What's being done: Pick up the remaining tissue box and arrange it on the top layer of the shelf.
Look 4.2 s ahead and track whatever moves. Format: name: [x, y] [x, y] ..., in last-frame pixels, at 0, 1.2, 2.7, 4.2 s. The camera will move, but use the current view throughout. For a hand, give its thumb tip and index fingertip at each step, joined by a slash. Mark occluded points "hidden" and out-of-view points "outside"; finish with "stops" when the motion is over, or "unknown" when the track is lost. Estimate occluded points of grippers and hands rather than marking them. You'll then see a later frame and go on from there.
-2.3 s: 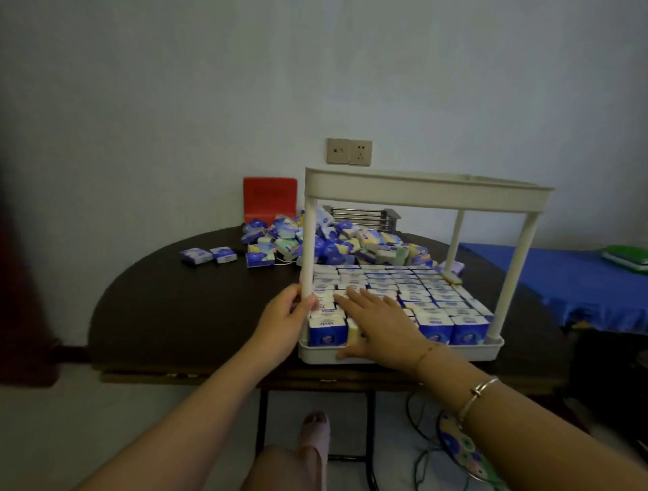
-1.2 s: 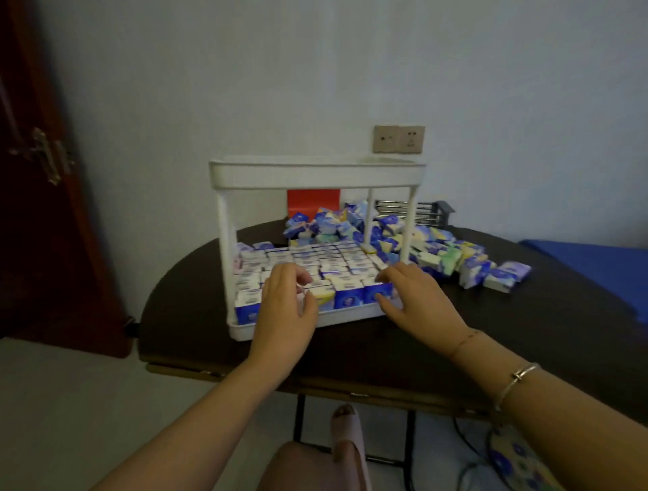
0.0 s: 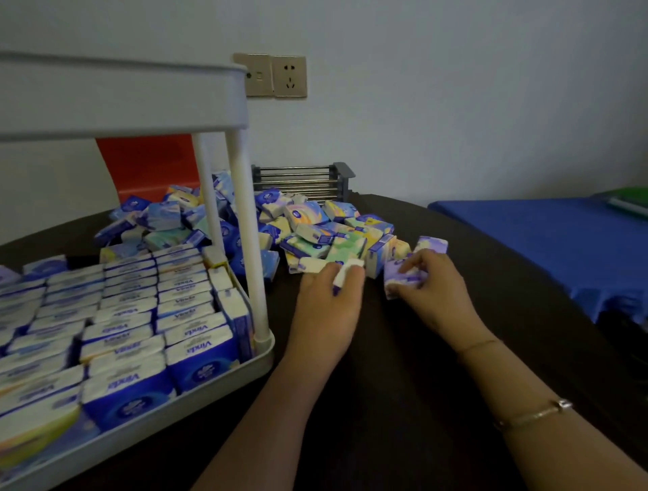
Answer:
bunch of tissue packs with light blue front: [332, 271] [349, 286] outside outside
left hand: [351, 265]/[343, 269] [392, 281]/[361, 264] outside outside
right hand: [389, 283]/[399, 266] [408, 272]/[414, 254] outside outside

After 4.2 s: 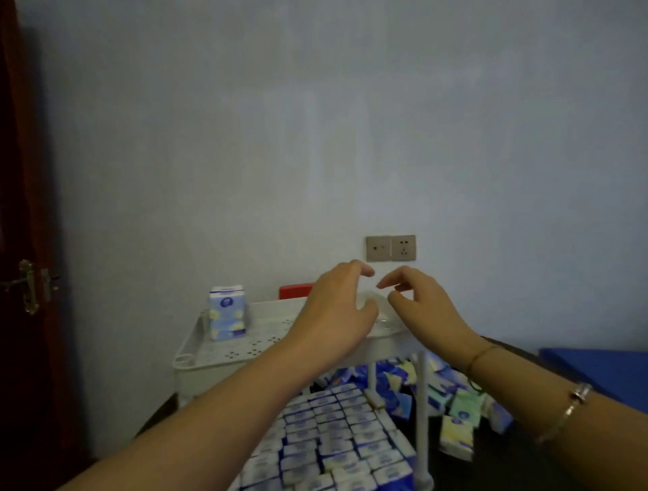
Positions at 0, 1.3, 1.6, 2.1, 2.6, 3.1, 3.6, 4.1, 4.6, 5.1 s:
bunch of tissue packs with yellow front: [457, 437] [457, 415] [472, 411] [436, 414] [477, 417] [483, 327] [244, 286] [232, 326] [231, 325] [224, 327]
left hand: [375, 292]/[379, 261] [469, 415]/[454, 409] [457, 402]/[460, 389] [446, 402]/[409, 392] [496, 422]/[465, 386] [502, 342]/[460, 275] [249, 324]/[231, 248] [225, 357]/[227, 323] [228, 354]/[237, 316] [227, 334]/[212, 300]
right hand: [390, 291]/[375, 284] [508, 422]/[517, 406] [489, 422]/[495, 410] [486, 431]/[487, 393] [530, 418]/[535, 402] [497, 289]/[476, 301] [252, 310]/[263, 268] [240, 338]/[241, 305] [221, 344]/[223, 337] [249, 325]/[258, 307]

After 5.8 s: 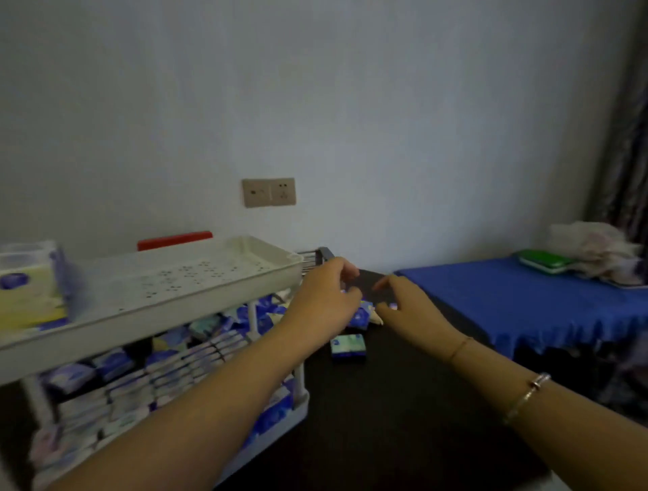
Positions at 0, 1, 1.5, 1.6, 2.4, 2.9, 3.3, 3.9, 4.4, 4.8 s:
bunch of tissue packs with green front: [348, 346] [343, 330] [346, 331] [346, 330] [355, 326] [299, 222] [147, 199] [42, 285] [39, 303] [28, 305]
left hand: [351, 289]/[360, 273] [350, 329]/[333, 316] [358, 330]/[341, 319] [356, 330]/[339, 318] [368, 316]/[344, 302] [282, 197]/[319, 211] [66, 148]/[148, 175] outside/[13, 292] [10, 336]/[28, 290] [52, 252]/outside
right hand: [376, 304]/[371, 287] [359, 329]/[357, 309] [351, 343]/[349, 300] [352, 347]/[348, 299] [393, 308]/[394, 301] [299, 254]/[295, 196] [115, 244]/[125, 160] outside [26, 313]/[2, 261] [167, 251]/[156, 199]

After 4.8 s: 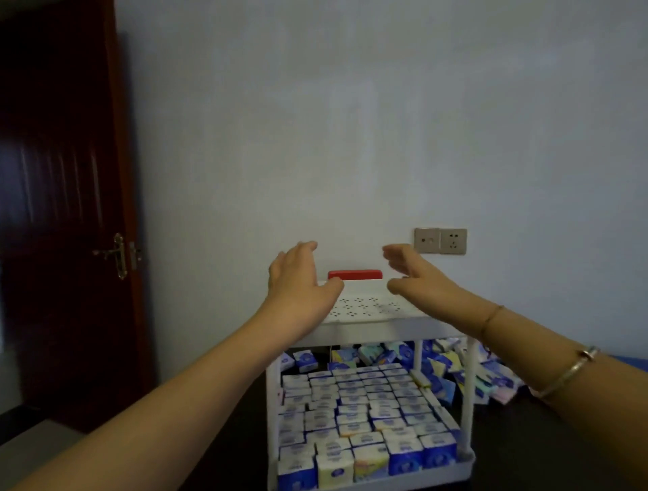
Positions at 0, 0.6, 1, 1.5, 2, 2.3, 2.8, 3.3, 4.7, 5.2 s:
bunch of tissue packs with green front: hidden hidden [487, 374] [487, 382] [520, 401] [554, 404] [538, 408] [593, 294] [328, 277] [325, 281]
left hand: [335, 275]/[314, 234] [562, 387]/[554, 353] [508, 391]/[470, 359] [501, 390]/[471, 372] [543, 420]/[496, 380] [556, 404]/[531, 370] [547, 391]/[528, 381] [559, 271]/[565, 279] [294, 270]/[285, 262] unknown
right hand: [385, 284]/[380, 246] [589, 374]/[578, 349] [538, 397]/[519, 366] [504, 382]/[491, 363] [565, 421]/[559, 408] [562, 410]/[559, 419] [574, 442]/[573, 414] [606, 312]/[607, 281] [316, 302]/[336, 273] unknown

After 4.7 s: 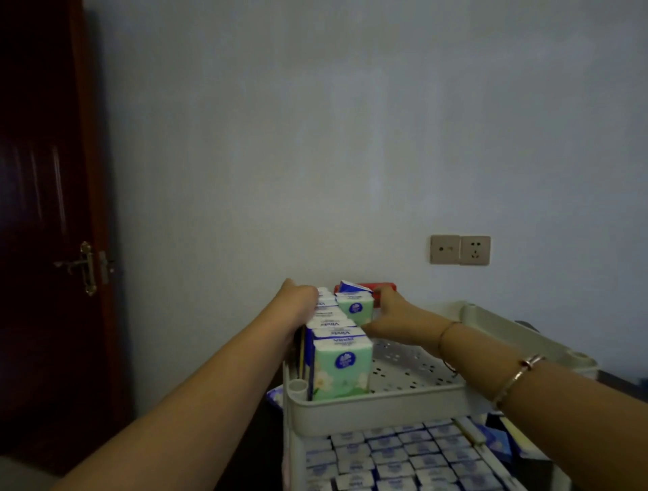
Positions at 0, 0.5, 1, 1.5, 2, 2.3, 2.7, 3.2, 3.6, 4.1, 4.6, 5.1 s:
bunch of tissue packs with yellow front: [539, 443] [539, 443] [539, 443] [539, 443] [532, 435] [529, 431] [524, 415] [556, 424] [539, 421] [602, 402] [586, 274] [405, 273]

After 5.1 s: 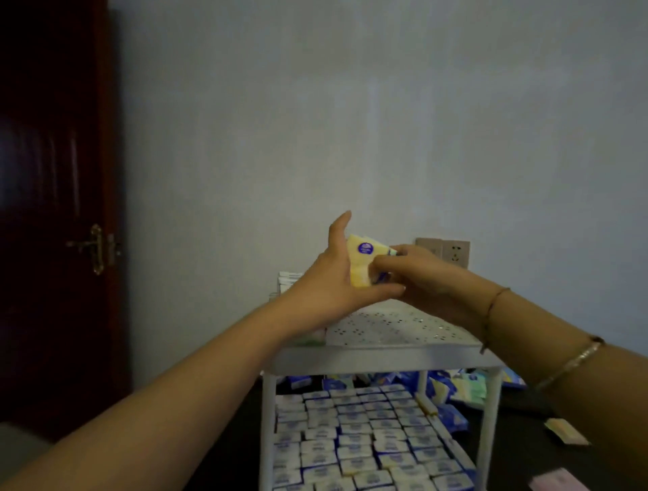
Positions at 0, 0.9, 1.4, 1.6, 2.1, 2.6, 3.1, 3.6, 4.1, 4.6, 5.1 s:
bunch of tissue packs with yellow front: [369, 261] [339, 304] [320, 305] [313, 305] stops
bunch of green and multicolored tissue packs: [470, 388] [470, 388] [470, 388] [470, 388] [470, 388] [470, 388] [490, 398] [507, 416] [498, 425] [535, 406] [623, 355]
left hand: [402, 283]/[355, 209] [304, 293]/[307, 294] [397, 255]/[391, 232] [534, 287]/[525, 270] [518, 422]/[491, 394] [497, 410]/[465, 381] [518, 413]/[488, 381] [539, 423]/[513, 414] [534, 440]/[491, 400] [572, 422]/[535, 390] outside/[616, 340]
right hand: [364, 274]/[355, 274] [344, 332]/[333, 329] [447, 294]/[434, 270] [562, 321]/[551, 299] [590, 427]/[575, 404] [540, 404]/[529, 385] [500, 378]/[493, 366] [527, 416]/[529, 404] [550, 439]/[553, 401] [604, 446]/[612, 392] outside

